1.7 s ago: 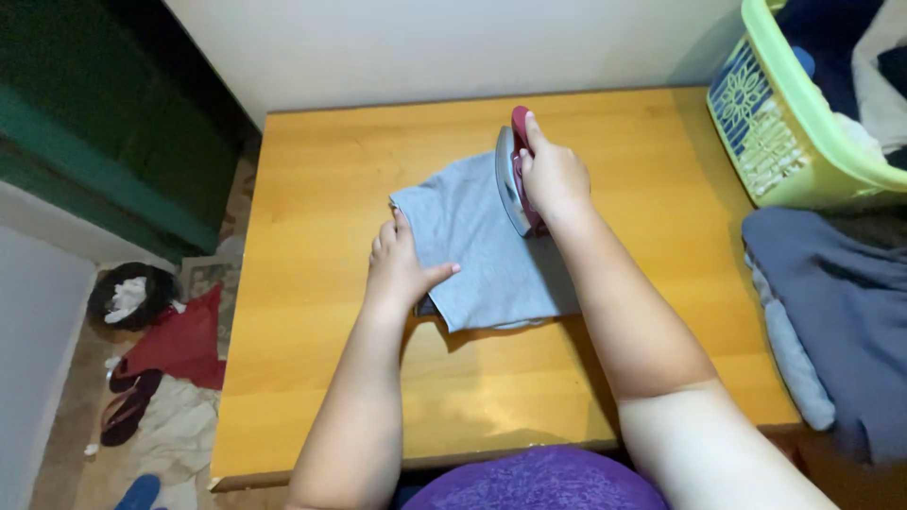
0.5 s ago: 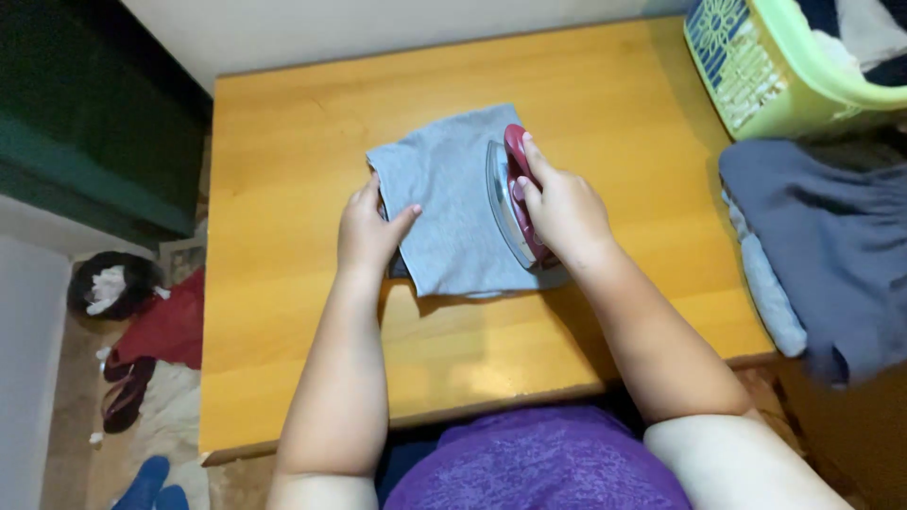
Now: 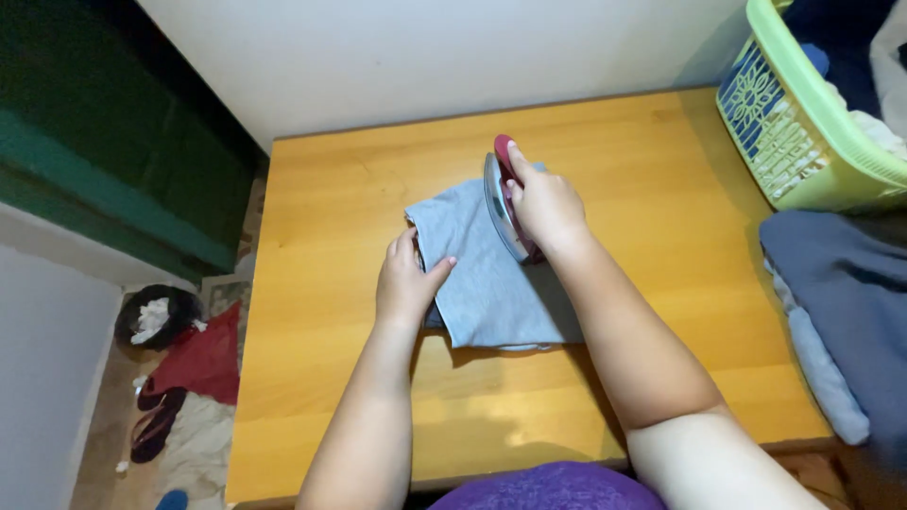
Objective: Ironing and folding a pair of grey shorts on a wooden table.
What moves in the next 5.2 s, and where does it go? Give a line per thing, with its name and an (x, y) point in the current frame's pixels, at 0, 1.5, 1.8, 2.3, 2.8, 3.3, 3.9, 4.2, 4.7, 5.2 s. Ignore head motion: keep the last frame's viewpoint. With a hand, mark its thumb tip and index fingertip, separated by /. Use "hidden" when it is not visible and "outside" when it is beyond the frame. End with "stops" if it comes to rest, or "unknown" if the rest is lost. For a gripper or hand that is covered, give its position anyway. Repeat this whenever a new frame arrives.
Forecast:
red clothes iron: (509, 201) (523, 212) (538, 280) (529, 259) (486, 187) (521, 275) (503, 252) (480, 201) (517, 279) (522, 273)
folded grey shorts: (492, 264) (498, 262) (490, 241) (486, 236) (491, 250) (486, 233) (473, 234) (469, 244) (486, 228) (482, 226)
left hand: (453, 264)/(414, 231) (447, 256)/(423, 220) (439, 243)/(417, 213) (439, 239)/(414, 208) (448, 246)/(419, 216) (439, 243)/(413, 214) (426, 237)/(418, 216) (431, 240)/(424, 219) (425, 238)/(414, 217) (425, 234)/(413, 211)
right hand: (510, 183)/(510, 143) (526, 187)/(534, 147) (546, 265)/(550, 216) (539, 244)/(547, 198) (490, 166)/(491, 128) (530, 261)/(527, 215) (509, 233)/(510, 188) (484, 177)/(482, 139) (526, 269)/(521, 220) (533, 258)/(536, 210)

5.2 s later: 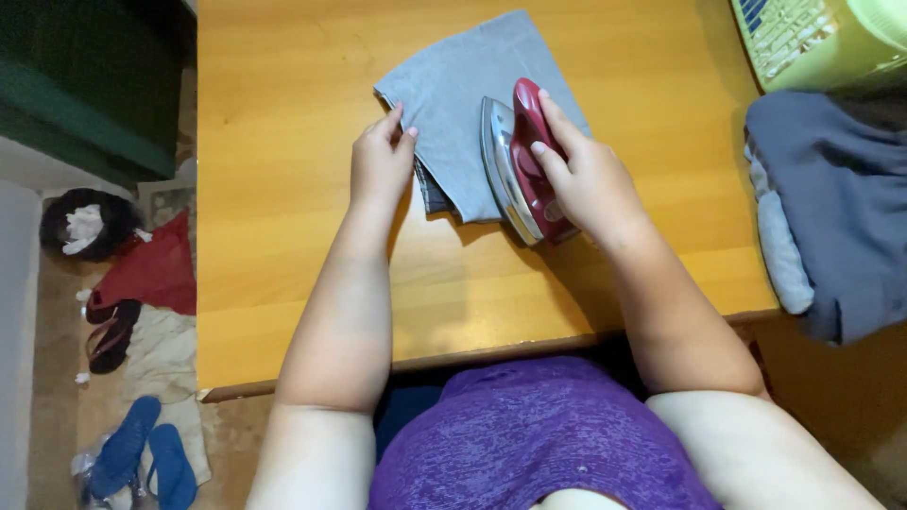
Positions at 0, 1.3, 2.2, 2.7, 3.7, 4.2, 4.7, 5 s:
red clothes iron: (523, 164) (523, 230) (459, 120) (489, 201) (457, 141) (487, 189) (455, 120) (453, 125)
folded grey shorts: (476, 120) (505, 148) (496, 201) (503, 124) (542, 110) (511, 117) (548, 102) (543, 101)
left hand: (413, 130)/(399, 104) (416, 145)/(416, 156) (434, 171)/(434, 169) (421, 149)/(422, 145) (431, 170)/(434, 166) (417, 149)/(421, 145) (441, 173)/(443, 173) (432, 167)/(435, 170)
right hand: (536, 148)/(541, 91) (537, 229)/(541, 169) (460, 88)/(458, 38) (501, 191)/(501, 132) (461, 113)/(462, 63) (499, 177)/(498, 122) (457, 85)/(453, 42) (456, 98)/(450, 47)

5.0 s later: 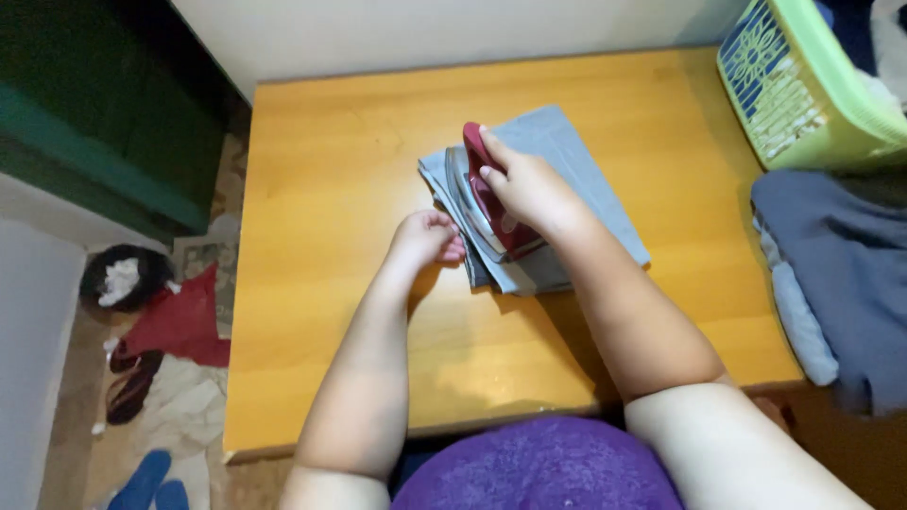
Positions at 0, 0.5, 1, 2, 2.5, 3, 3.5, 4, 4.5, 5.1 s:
red clothes iron: (480, 194) (531, 276) (486, 196) (534, 258) (493, 172) (505, 198) (547, 247) (497, 148) (525, 189) (556, 215)
folded grey shorts: (563, 170) (523, 181) (558, 164) (523, 186) (535, 245) (563, 159) (518, 176) (523, 222) (499, 207) (513, 190)
left hand: (456, 227)/(458, 230) (446, 203)/(448, 205) (453, 222)/(455, 228) (457, 215)/(451, 232) (474, 231)/(461, 242) (468, 228)/(456, 238) (474, 218)/(441, 222) (486, 239)/(457, 235) (470, 211)/(446, 227) (469, 206)/(443, 215)
right hand: (485, 171)/(480, 127) (547, 270)/(544, 216) (494, 174)/(493, 131) (548, 251)/(548, 201) (501, 147)/(498, 108) (513, 178)/(509, 130) (560, 243)/(562, 189) (501, 125)/(498, 83) (533, 171)/(530, 124) (567, 206)/(574, 160)

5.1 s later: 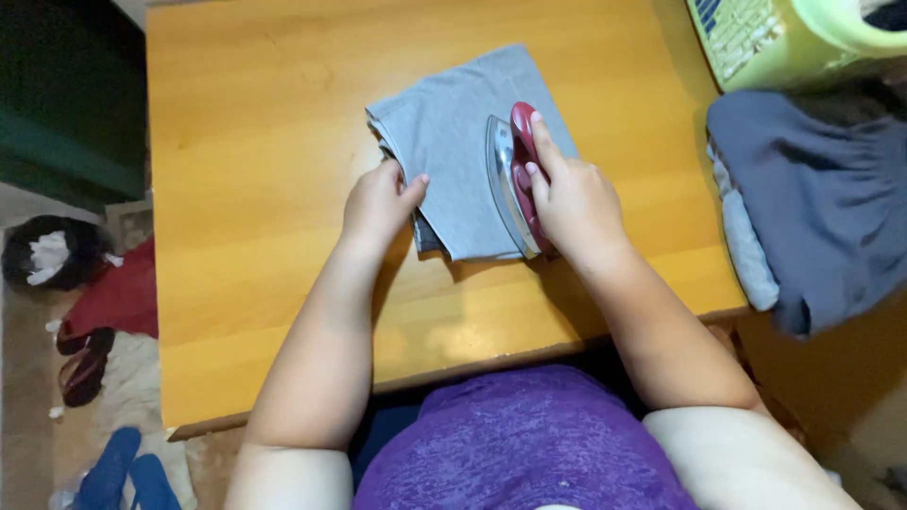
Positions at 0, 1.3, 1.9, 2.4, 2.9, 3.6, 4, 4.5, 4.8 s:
red clothes iron: (519, 181) (536, 236) (530, 241) (545, 228) (514, 171) (531, 197) (538, 203) (514, 144) (525, 196)
folded grey shorts: (472, 156) (472, 174) (467, 182) (461, 193) (476, 210) (462, 181) (463, 180) (476, 207) (463, 197)
left hand: (425, 178)/(398, 189) (412, 188)/(390, 199) (410, 193)/(387, 202) (416, 225)/(393, 214) (466, 193)/(442, 144) (449, 166)/(432, 122) (449, 164)/(432, 121) (461, 196)/(441, 152) (470, 187)/(438, 141)
right hand: (530, 170)/(533, 118) (546, 227)/(552, 175) (541, 225)/(543, 175) (554, 214)/(559, 161) (521, 151)/(523, 100) (538, 182)/(537, 131) (544, 186)/(548, 134) (515, 120)/(522, 69) (535, 183)/(532, 132)

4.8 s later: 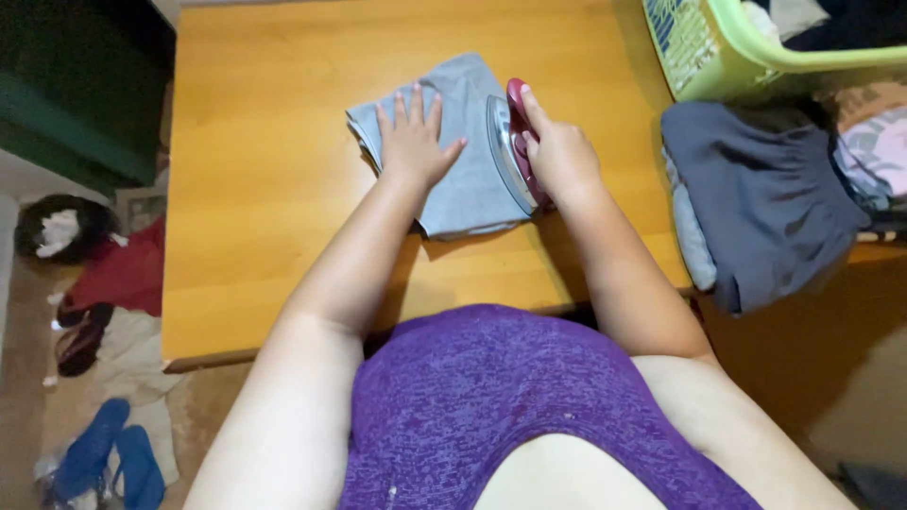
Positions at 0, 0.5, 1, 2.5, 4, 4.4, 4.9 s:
red clothes iron: (516, 149) (552, 148) (485, 111) (480, 107) (492, 157) (506, 153) (485, 106)
folded grey shorts: (456, 152) (455, 123) (470, 174) (455, 159) (448, 156) (450, 141) (458, 158)
left hand: (463, 141)/(436, 96) (453, 137)/(427, 82) (451, 171)/(443, 126) (437, 161)/(431, 114) (435, 165)/(426, 119) (434, 145)/(430, 104) (443, 168)/(435, 120)
right hand: (526, 135)/(526, 87) (561, 133)/(568, 80) (489, 87)/(490, 38) (481, 87)/(483, 33) (498, 136)/(499, 85) (513, 139)/(524, 91) (489, 80)/(493, 32)

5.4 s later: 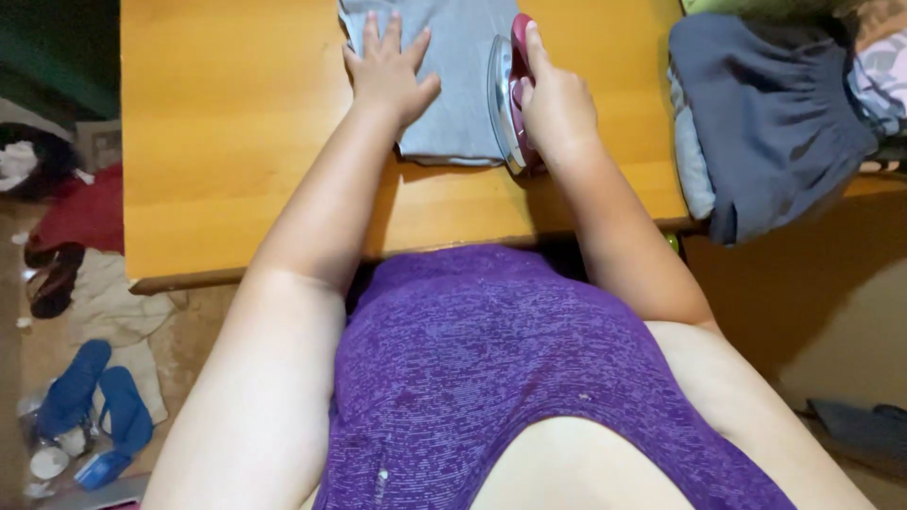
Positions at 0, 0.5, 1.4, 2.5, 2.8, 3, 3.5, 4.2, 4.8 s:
red clothes iron: (516, 98) (512, 65) (513, 88) (496, 96) (500, 136) (479, 107) (453, 62) (470, 113) (453, 71)
folded grey shorts: (453, 68) (456, 88) (448, 55) (446, 92) (441, 86) (441, 93) (435, 102) (436, 90) (431, 111)
left hand: (435, 82)/(426, 31) (439, 107)/(435, 52) (416, 54)/(407, 10) (418, 90)/(410, 46) (398, 80)/(403, 39) (386, 78)/(372, 29) (388, 89)/(373, 44) (385, 78)/(368, 31) (389, 93)/(374, 47)
right hand: (522, 82)/(535, 23) (519, 38)/outside (521, 74)/(529, 15) (503, 72)/(505, 15) (509, 117)/(519, 62) (486, 80)/(495, 24) (459, 32)/outside (476, 86)/(481, 29) (457, 43)/outside

